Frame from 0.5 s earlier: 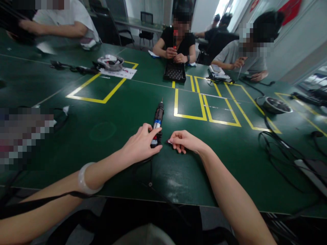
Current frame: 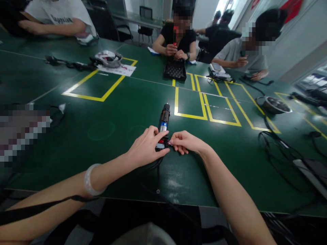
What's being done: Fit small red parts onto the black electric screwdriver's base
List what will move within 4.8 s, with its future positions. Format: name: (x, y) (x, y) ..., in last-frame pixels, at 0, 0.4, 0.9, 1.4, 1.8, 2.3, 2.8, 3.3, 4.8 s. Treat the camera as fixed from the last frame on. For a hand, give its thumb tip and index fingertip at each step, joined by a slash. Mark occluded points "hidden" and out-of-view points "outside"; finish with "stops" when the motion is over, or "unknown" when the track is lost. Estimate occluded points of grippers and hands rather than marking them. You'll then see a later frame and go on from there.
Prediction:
black electric screwdriver: (164, 125) (164, 124) (164, 125) (162, 123) (139, 109) (100, 92) (99, 90) (101, 89) (110, 96)
small red part: (169, 143) (167, 143) (166, 142) (165, 141) (139, 124) (98, 104) (97, 103) (99, 100) (168, 139)
left hand: (167, 149)/(167, 132) (167, 148)/(167, 133) (167, 147)/(167, 133) (164, 144)/(164, 132) (141, 127)/(140, 116) (102, 104)/(101, 97) (101, 105)/(91, 100) (104, 103)/(97, 100) (119, 112)/(116, 105)
right hand: (168, 143)/(174, 145) (165, 142)/(171, 144) (164, 141)/(171, 146) (164, 136)/(168, 146) (165, 134)/(169, 144) (164, 135)/(169, 143) (165, 136)/(169, 144) (166, 137)/(169, 144) (167, 139)/(167, 138)

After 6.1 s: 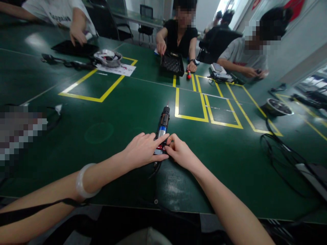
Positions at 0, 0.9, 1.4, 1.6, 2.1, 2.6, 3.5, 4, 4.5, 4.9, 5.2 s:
black electric screwdriver: (163, 128) (144, 115) (107, 93) (102, 91) (102, 91) (101, 92) (100, 92) (124, 107) (150, 123) (162, 128) (162, 127)
left hand: (167, 155)/(167, 136) (146, 133)/(147, 120) (107, 110)/(108, 98) (103, 108)/(103, 97) (102, 108)/(93, 103) unknown
right hand: (165, 148)/(168, 145) (170, 143)/(169, 142) (169, 143)/(169, 144) (169, 143)/(168, 144) (168, 144)/(168, 146) stops

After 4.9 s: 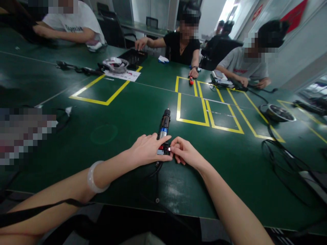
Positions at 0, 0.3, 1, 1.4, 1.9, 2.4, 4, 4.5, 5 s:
black electric screwdriver: (164, 130) (164, 130) (163, 130) (164, 129) (141, 116) hidden (98, 97) hidden hidden
small red part: (169, 149) (168, 148) (167, 147) (167, 146) hidden hidden (164, 154) stops
left hand: (172, 157)/(170, 136) (171, 157)/(170, 137) (171, 156)/(169, 140) (168, 149)/(168, 137) (143, 133)/(143, 121) unknown
right hand: (169, 148)/(172, 147) (169, 148)/(171, 149) (168, 147)/(169, 146) (169, 145)/(167, 142) (167, 147)/(166, 149) (167, 149)/(167, 151) (163, 155)/(168, 154) stops

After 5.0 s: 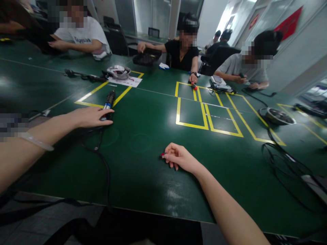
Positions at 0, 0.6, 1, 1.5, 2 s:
black electric screwdriver: hidden (154, 129) (162, 134) stops
right hand: (162, 157)/(166, 155) (166, 151)/(170, 153) (167, 152)/(171, 155) (168, 151)/(174, 159) (168, 149)/(173, 159)

